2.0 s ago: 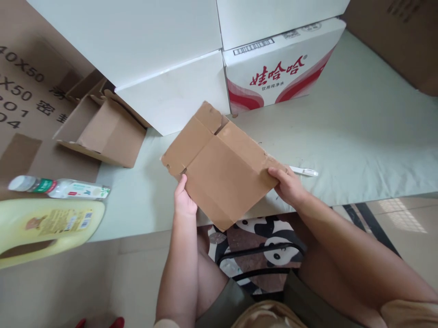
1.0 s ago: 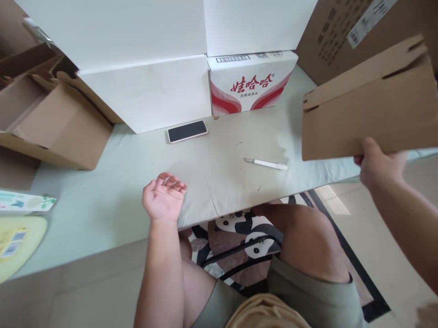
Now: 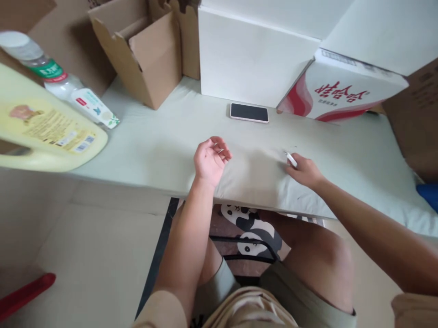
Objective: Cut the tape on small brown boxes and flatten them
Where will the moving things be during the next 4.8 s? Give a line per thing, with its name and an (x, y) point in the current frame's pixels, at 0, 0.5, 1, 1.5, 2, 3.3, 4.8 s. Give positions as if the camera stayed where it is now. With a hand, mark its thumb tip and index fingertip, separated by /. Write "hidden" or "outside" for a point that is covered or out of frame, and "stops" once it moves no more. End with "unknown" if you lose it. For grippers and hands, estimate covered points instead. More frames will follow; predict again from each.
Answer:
white utility knife: (291, 159) (185, 73) (134, 54) (312, 163) (330, 161) (335, 165) (321, 166)
small brown cardboard box: (142, 53) (142, 53) (149, 58) (254, 153) (270, 157) (254, 156) (243, 157)
left hand: (210, 137)/(219, 142) (207, 137)/(215, 140) (196, 139)/(202, 143) (171, 140)/(181, 134) (224, 131)/(234, 127) (224, 133)/(231, 125) (208, 132)/(212, 125)
right hand: (288, 167)/(291, 167) (180, 86)/(177, 84) (149, 67)/(149, 64) (291, 154)/(296, 146) (306, 159)/(305, 161) (318, 160)/(306, 155) (303, 161)/(292, 159)

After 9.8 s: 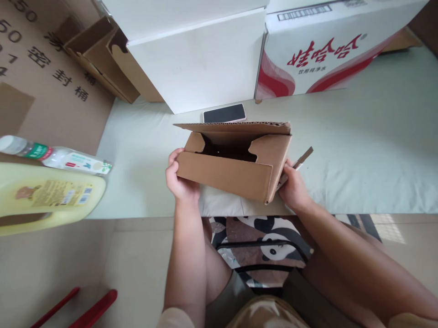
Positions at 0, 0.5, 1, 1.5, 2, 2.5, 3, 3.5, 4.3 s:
small brown cardboard box: (233, 161) (233, 161) (233, 161) (234, 161) (234, 161) (234, 161) (234, 160) (232, 163) (243, 129)
left hand: (173, 161)/(181, 152) (173, 161)/(181, 152) (173, 161)/(181, 152) (173, 161)/(182, 152) (173, 160)/(182, 152) (173, 161)/(181, 152) (172, 160)/(184, 162) (172, 161)/(182, 154) (211, 165)/(210, 155)

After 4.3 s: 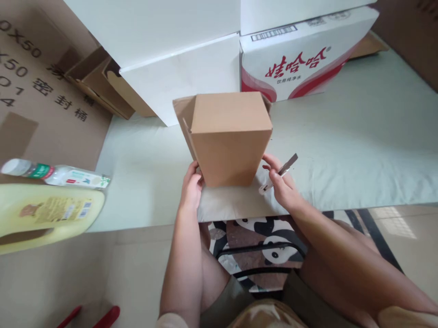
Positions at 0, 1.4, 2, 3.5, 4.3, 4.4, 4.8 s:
white utility knife: (281, 172) (275, 174) (275, 174) (272, 177) (268, 181) (268, 181) (268, 174)
small brown cardboard box: (227, 138) (226, 164) (224, 163) stops
left hand: (201, 174)/(201, 163) (209, 194)/(209, 171) (206, 192)/(207, 169) (206, 190)/(208, 165) stops
right hand: (269, 171)/(257, 156) (259, 173)/(264, 182) (263, 173)/(265, 182) (273, 170)/(260, 181) (267, 167)/(261, 180) (264, 167)/(262, 181) (258, 170)/(262, 181)

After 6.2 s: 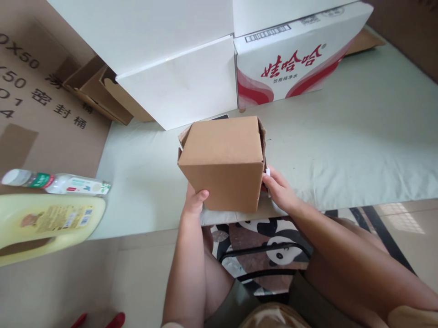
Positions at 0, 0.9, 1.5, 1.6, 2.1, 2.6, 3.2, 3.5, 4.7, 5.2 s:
white utility knife: (268, 173) (267, 173) (267, 173) (267, 173) (267, 173) (268, 174) (268, 175) (268, 175) (257, 174) (257, 175)
small brown cardboard box: (222, 163) (222, 163) (224, 162) (224, 162) (223, 162) (225, 162) (226, 161) (226, 162) (206, 157) (207, 159)
left hand: (205, 191)/(207, 169) (205, 191)/(206, 168) (205, 191)/(206, 167) (205, 191)/(206, 168) (205, 191)/(207, 169) (205, 191)/(207, 169) (205, 190)/(207, 168) (206, 190)/(207, 170) (192, 186)/(192, 164) (188, 187)/(193, 166)
right hand: (258, 171)/(261, 181) (258, 171)/(261, 181) (257, 171)/(262, 183) (257, 171)/(262, 183) (257, 171)/(261, 182) (257, 171)/(260, 182) (257, 171)/(259, 182) (257, 171)/(260, 182) (256, 172)/(258, 189) (255, 173)/(255, 190)

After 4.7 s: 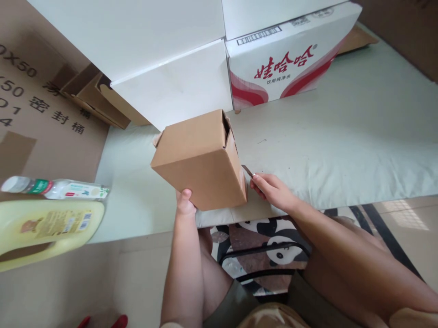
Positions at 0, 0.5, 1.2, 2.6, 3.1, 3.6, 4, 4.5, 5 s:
white utility knife: (252, 176) (252, 177) (249, 179) (250, 181) (251, 178) (263, 165) (266, 163) (251, 176) (249, 177)
right hand: (250, 174)/(253, 190) (249, 175)/(250, 191) (247, 178)/(256, 195) (247, 180)/(254, 197) (249, 179)/(256, 195) (262, 173)/(257, 161) (276, 170)/(267, 159) (255, 180)/(243, 174) (252, 184)/(240, 176)

